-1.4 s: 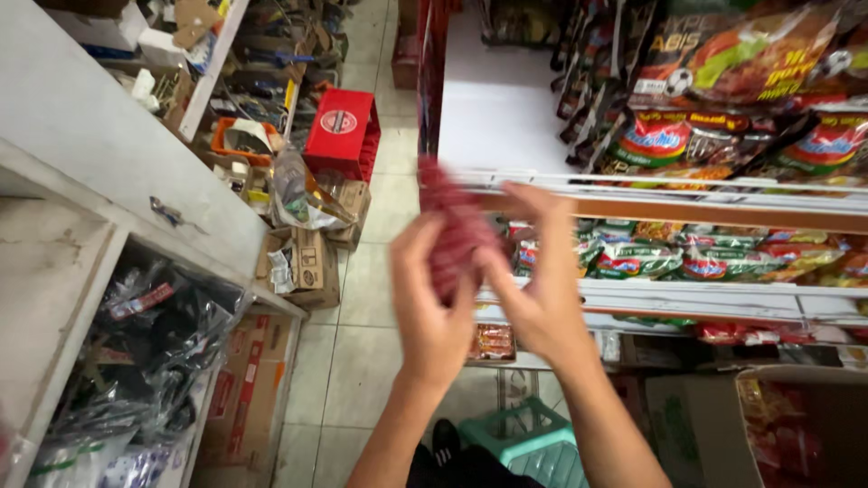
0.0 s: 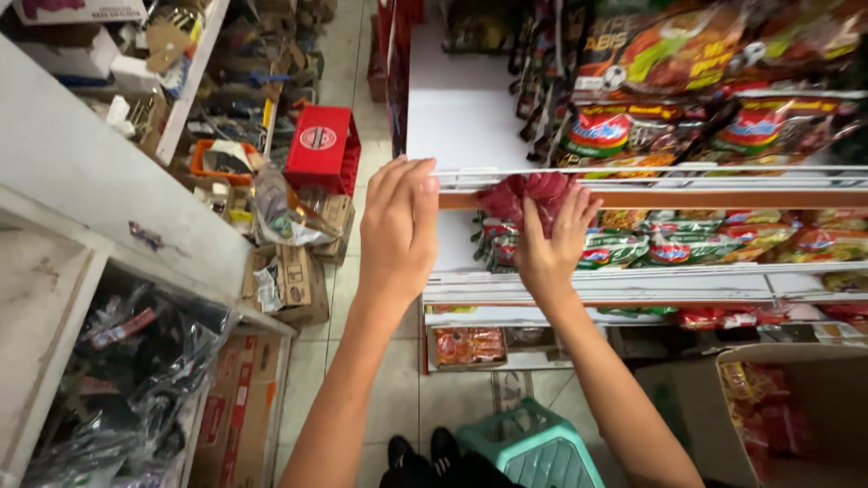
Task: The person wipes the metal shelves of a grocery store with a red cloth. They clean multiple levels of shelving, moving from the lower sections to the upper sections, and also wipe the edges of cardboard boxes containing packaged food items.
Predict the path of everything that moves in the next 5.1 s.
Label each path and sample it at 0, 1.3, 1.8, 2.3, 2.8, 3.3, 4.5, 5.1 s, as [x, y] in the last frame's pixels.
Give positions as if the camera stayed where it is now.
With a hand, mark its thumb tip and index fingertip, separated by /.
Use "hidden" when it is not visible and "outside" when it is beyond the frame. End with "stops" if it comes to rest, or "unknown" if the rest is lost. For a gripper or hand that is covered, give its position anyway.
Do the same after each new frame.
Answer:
red checked cloth: [526, 199] outside outside outside outside outside [300, 327] outside
left hand: [426, 181]/[432, 165] outside outside outside outside outside [309, 335]/[263, 300] outside
right hand: [521, 214]/[520, 194] outside outside outside outside outside [291, 344]/[291, 303] [186, 466]/[192, 423]

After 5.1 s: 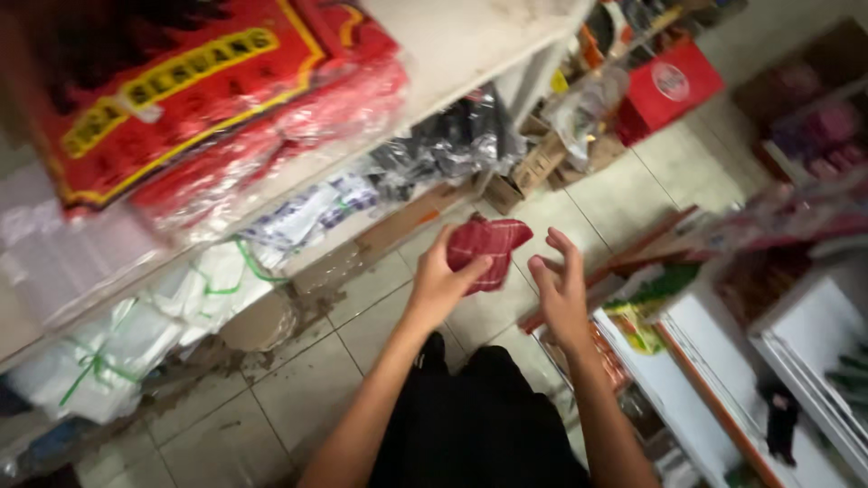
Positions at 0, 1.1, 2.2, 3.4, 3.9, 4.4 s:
red checked cloth: [486, 251] outside outside outside outside outside
left hand: [489, 258]/[474, 231] outside outside outside [97, 32]/outside outside
right hand: [536, 257]/[546, 228] outside outside outside [172, 26]/outside unknown

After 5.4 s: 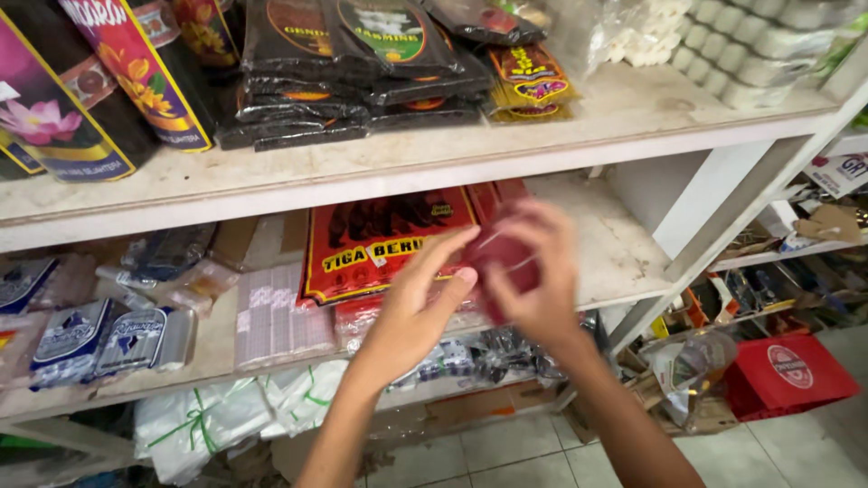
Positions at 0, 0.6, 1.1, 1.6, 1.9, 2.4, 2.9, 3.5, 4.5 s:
red checked cloth: [505, 258] [521, 189] [407, 204] [399, 206] [223, 228] [160, 254] [10, 271] outside [564, 276]
left hand: [464, 270]/[465, 230] [319, 249]/[294, 208] [301, 244]/[293, 211] [311, 253]/[288, 211] [239, 281]/[202, 245] [153, 243]/[86, 243] outside outside [551, 285]/[549, 238]
right hand: [491, 266]/[505, 228] [500, 191]/[535, 167] [393, 221]/[410, 194] [383, 210]/[399, 186] [234, 260]/[200, 222] [190, 292]/[110, 253] [261, 180]/[257, 166] [265, 202]/[273, 176] [546, 303]/[574, 256]

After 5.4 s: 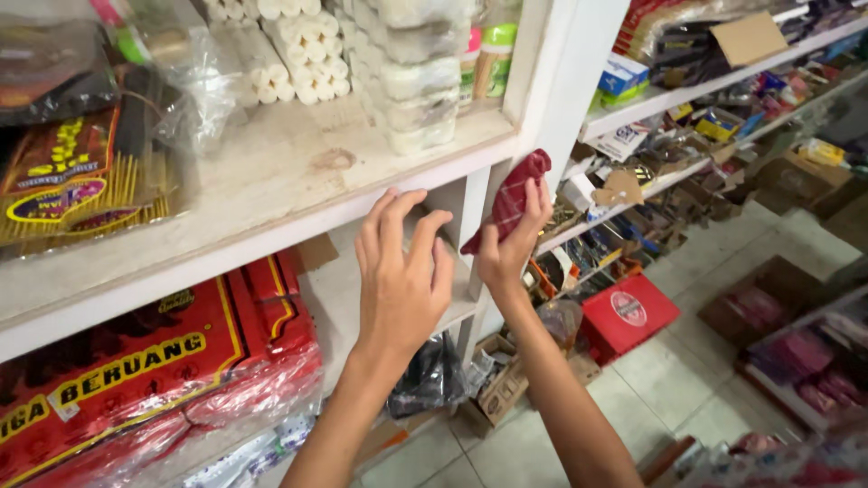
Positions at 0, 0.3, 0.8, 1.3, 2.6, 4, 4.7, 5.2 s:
red checked cloth: [513, 201] [559, 67] outside outside [520, 226] [489, 304] [445, 406] outside
left hand: [439, 247]/[444, 220] [472, 203]/[483, 172] outside unknown
right hand: [497, 221]/[535, 176] [539, 103]/[590, 30] outside outside [522, 212]/[522, 182] [489, 304]/[501, 270] [440, 385]/[444, 393] outside

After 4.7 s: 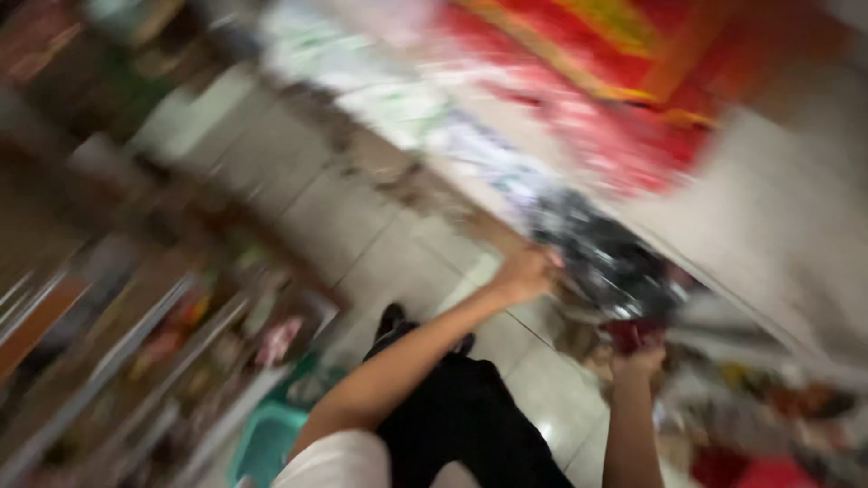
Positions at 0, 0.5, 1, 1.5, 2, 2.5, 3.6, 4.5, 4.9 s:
red checked cloth: [633, 333] [414, 287] [275, 279] [279, 305] [276, 281] [123, 228] [145, 282] [122, 213] outside
left hand: [550, 273]/[557, 266] [409, 265]/[402, 258] [282, 283]/[253, 259] [254, 323]/[210, 319] [172, 369]/[149, 370] [54, 341]/outside [52, 356]/outside [52, 354]/outside outside
right hand: [656, 322]/[648, 329] [412, 280]/[407, 254] [284, 261]/[278, 263] [262, 275]/[255, 301] [248, 248]/[243, 277] [86, 211]/[78, 195] [121, 285]/[133, 258] [103, 202]/[106, 175] outside

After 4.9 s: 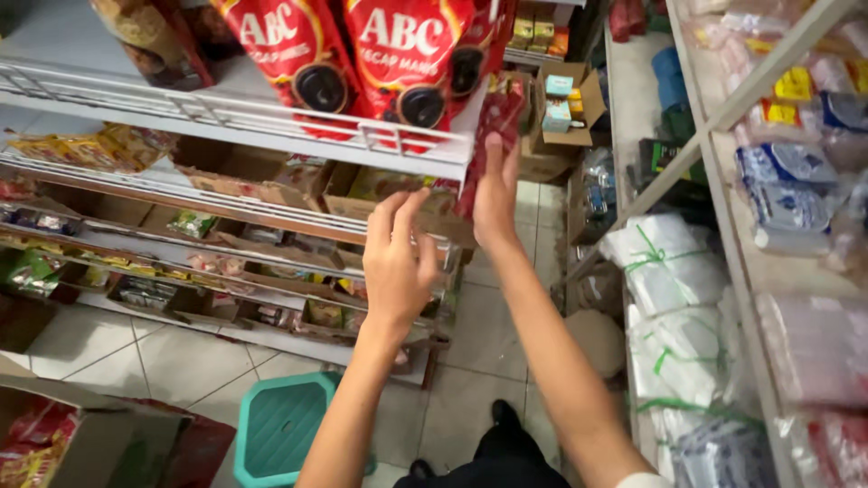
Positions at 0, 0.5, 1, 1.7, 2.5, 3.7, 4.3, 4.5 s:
red checked cloth: [491, 142] [480, 130] [517, 58] [494, 88] outside outside outside outside
left hand: [421, 237]/[421, 195] [478, 168]/[469, 130] [462, 167]/[460, 135] [460, 162]/[459, 135] [492, 20]/outside [460, 46]/outside [468, 33]/outside [496, 19]/outside
right hand: [498, 141]/[509, 124] [491, 115]/[485, 103] [519, 47]/[525, 38] [506, 66]/[497, 63] outside [521, 27]/outside [517, 17]/outside outside

